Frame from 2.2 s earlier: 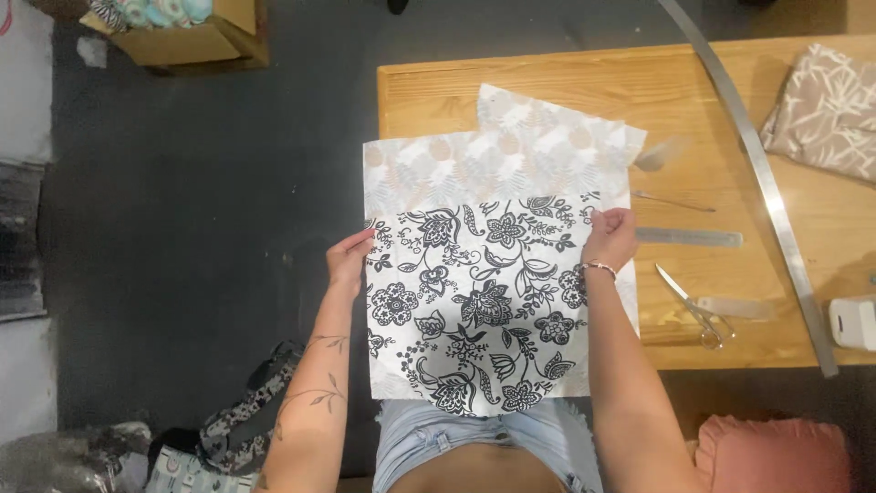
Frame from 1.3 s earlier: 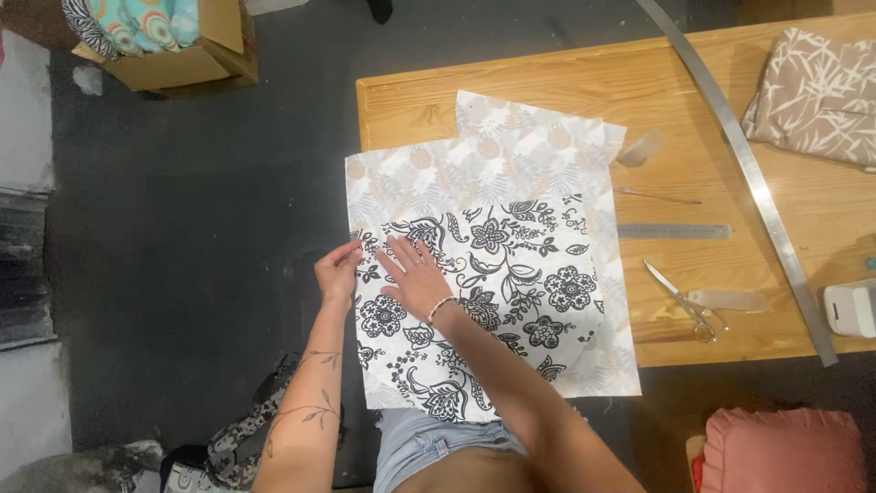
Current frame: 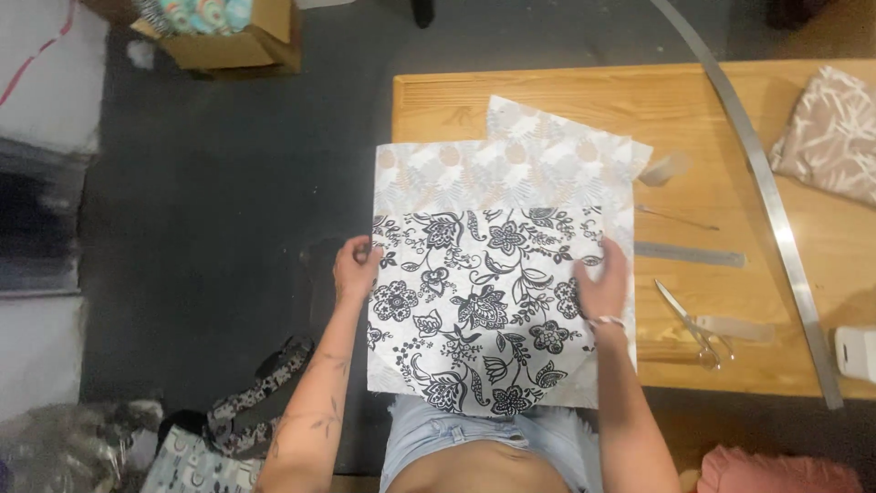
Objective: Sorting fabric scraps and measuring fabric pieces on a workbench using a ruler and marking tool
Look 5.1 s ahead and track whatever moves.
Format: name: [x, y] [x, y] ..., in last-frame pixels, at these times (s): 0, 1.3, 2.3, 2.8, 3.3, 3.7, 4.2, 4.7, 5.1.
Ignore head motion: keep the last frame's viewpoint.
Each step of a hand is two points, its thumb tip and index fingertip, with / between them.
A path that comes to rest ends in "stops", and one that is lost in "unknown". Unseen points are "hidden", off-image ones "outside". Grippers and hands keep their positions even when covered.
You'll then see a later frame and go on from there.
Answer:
black and white floral fabric piece: [483, 307] [504, 305] [495, 305] [576, 447] [738, 307] [720, 235] [858, 471] hidden hidden
square pastel leaf-print fabric: [501, 194] [501, 194] [501, 194] [501, 194] [501, 194] [501, 194] [501, 194] [552, 251] [556, 243]
left hand: [378, 251]/[366, 243] [367, 354]/[341, 353] [526, 438]/[530, 435] outside [568, 343]/[575, 340] [711, 283]/[711, 278] [725, 392]/[727, 385] [513, 305]/[479, 282] [437, 258]/[425, 253]
right hand: [571, 265]/[598, 240] [631, 290]/[620, 281] [512, 305]/[528, 302] [641, 468]/[652, 435] [742, 314]/[725, 292] [717, 267]/[734, 275] [745, 340]/[748, 328] [676, 296]/[677, 285] [664, 260]/[678, 251]

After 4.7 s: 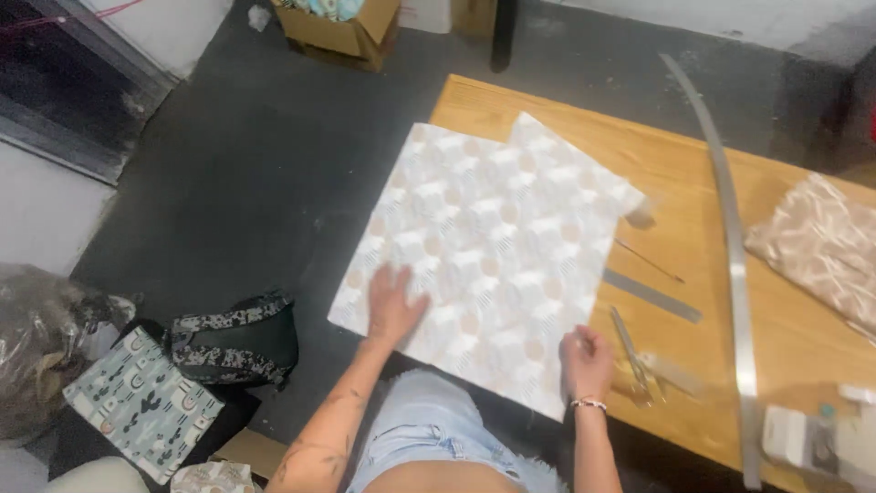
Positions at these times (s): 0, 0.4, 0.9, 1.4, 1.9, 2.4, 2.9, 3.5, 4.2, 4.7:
square pastel leaf-print fabric: [476, 263] [472, 245] [478, 232] [507, 225] [429, 207] [470, 233] [476, 242] [499, 240] stops
semicircular pastel leaf-print fabric piece: [575, 164] [575, 164] [575, 164] [575, 164] [575, 164] [575, 164] [575, 164] [575, 164] [606, 149] [646, 101]
small translucent pin box: [643, 215] [643, 215] [643, 215] [643, 215] [643, 215] [643, 215] [643, 215] [717, 208] stops
left hand: [426, 299]/[405, 270] [374, 232]/[368, 228] [431, 243]/[417, 233] [473, 296]/[483, 264] [408, 240]/[428, 252] [369, 240]/[350, 221] [511, 287]/[488, 229] [533, 296]/[506, 232] [533, 296]/[508, 233] [544, 294]/[518, 231]
right hand: [569, 339]/[576, 331] [575, 309]/[592, 307] [552, 289]/[576, 274] [477, 238]/[503, 211] [437, 202]/[434, 164] [564, 286]/[578, 264] [621, 224]/[674, 207] [679, 222]/[716, 214] [646, 187]/[658, 182] [693, 149]/[704, 146]

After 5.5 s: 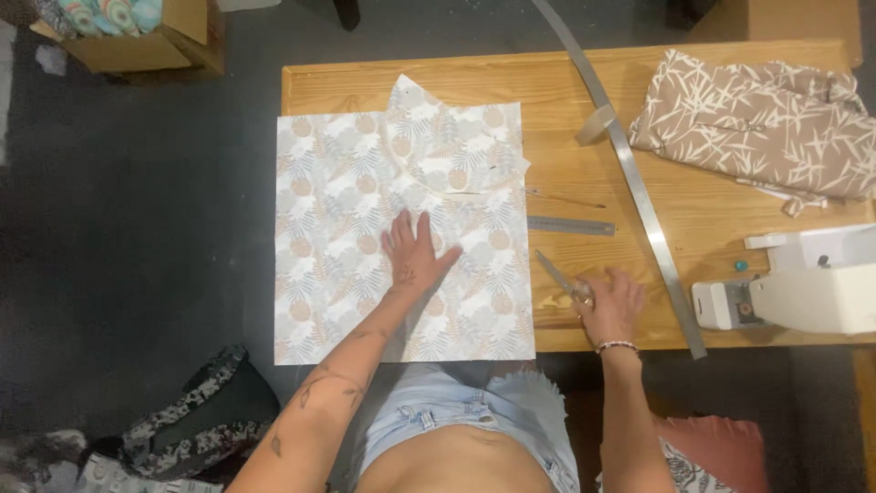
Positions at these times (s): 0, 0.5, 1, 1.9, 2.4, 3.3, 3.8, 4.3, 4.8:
square pastel leaf-print fabric: [402, 238] [402, 238] [402, 238] [402, 238] [402, 238] [402, 238] [402, 238] [409, 221] [404, 219]
semicircular pastel leaf-print fabric piece: [449, 144] [450, 138] [397, 150] [389, 162] stops
small translucent pin box: [595, 125] [595, 125] [593, 122] [476, 243] [453, 210] [447, 156] stops
metal scissors: [568, 285] [582, 274] [595, 264] stops
left hand: [462, 250]/[423, 213] [444, 147]/[416, 170] [386, 145]/[348, 144] [463, 256]/[472, 231] [462, 219]/[455, 198] [469, 255]/[469, 239] [507, 360]/[520, 321] [512, 361]/[512, 347] [513, 339]/[516, 314]
right hand: [575, 303]/[579, 278] [590, 237]/[600, 219] [593, 122]/[593, 100] [498, 242]/[493, 227] [500, 239]/[501, 227] [532, 269]/[539, 264] [543, 336]/[552, 330] [540, 342]/[547, 340] [516, 333]/[521, 331]

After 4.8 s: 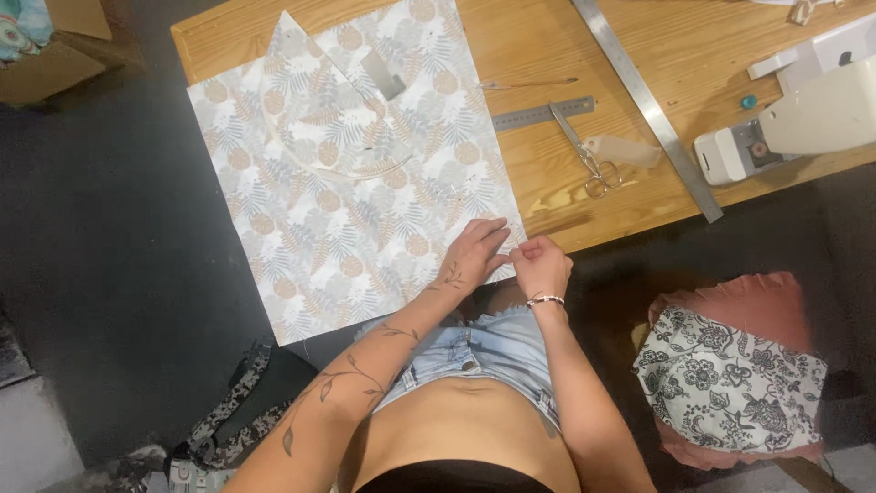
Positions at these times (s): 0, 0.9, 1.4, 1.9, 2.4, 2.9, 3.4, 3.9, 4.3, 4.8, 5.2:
left hand: [512, 260]/[509, 232] [506, 252]/[506, 232] [511, 262]/[512, 237] [482, 211]/[485, 204] [466, 155]/[474, 150] [475, 158]/[477, 142] [477, 158]/[479, 136] [473, 157]/[479, 143] [475, 159]/[476, 142] [471, 149]/[478, 139] [465, 153]/[476, 146]
right hand: [515, 252]/[521, 249] [513, 240]/[517, 236] [511, 238]/[520, 237] [480, 181]/[480, 182] [476, 185]/[475, 185] [488, 181]/[498, 168] [485, 163]/[493, 160] [484, 158]/[488, 156] [490, 157]/[490, 155] [477, 155]/[494, 152] [480, 191]/[487, 192]

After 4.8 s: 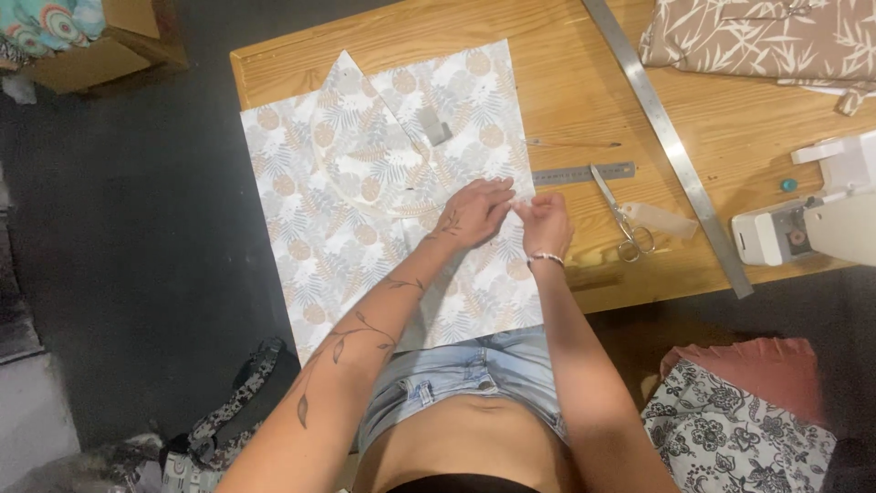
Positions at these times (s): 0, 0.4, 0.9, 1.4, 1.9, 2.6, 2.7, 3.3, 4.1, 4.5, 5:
square pastel leaf-print fabric: [400, 203] [404, 207] [402, 211] [400, 218] [404, 222] [403, 212] [404, 210] [410, 219] stops
semicircular pastel leaf-print fabric piece: [372, 141] [372, 141] [372, 141] [372, 141] [372, 141] [372, 141] [372, 141] [371, 151] [358, 234] [376, 259] [427, 259]
small translucent pin box: [433, 126] [433, 126] [433, 126] [433, 126] [433, 126] [433, 126] [433, 126] [536, 100] [576, 103] stops
left hand: [512, 202]/[519, 192] [504, 202]/[516, 197] [511, 106]/[506, 74] [500, 95]/[497, 68] [501, 93]/[501, 84] [502, 103]/[496, 74] [503, 106]/[496, 74] [363, 187]/[343, 206] [356, 248]/[329, 251] [380, 297]/[362, 283] [408, 281]/[394, 262]
right hand: [515, 206]/[532, 204] [513, 238]/[519, 240] [521, 97]/[528, 94] [505, 102]/[508, 100] [507, 94]/[509, 95] [517, 80]/[525, 77] [521, 77]/[525, 77] [512, 102]/[528, 78] [488, 259]/[476, 242] [489, 259]/[494, 258] [524, 231]/[522, 220]

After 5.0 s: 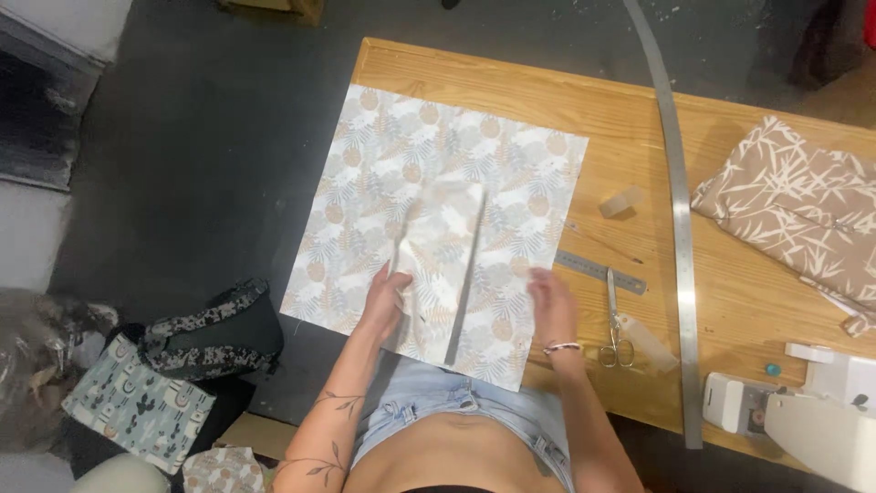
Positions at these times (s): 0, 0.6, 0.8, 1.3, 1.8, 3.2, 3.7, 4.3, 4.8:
semicircular pastel leaf-print fabric piece: [438, 267] [475, 268] [476, 271] [472, 267] [486, 242] [695, 286] hidden hidden hidden
left hand: [412, 278]/[408, 257] [430, 275]/[420, 260] [426, 278]/[424, 267] [428, 271]/[424, 263] [431, 240]/[433, 223] [449, 293]/[437, 257] [347, 359]/[353, 355] outside outside
right hand: [529, 285]/[531, 276] [631, 224]/[643, 223] [640, 192]/[650, 189] [639, 206]/[649, 197] [525, 272]/[528, 261] [500, 297]/[506, 274] unknown

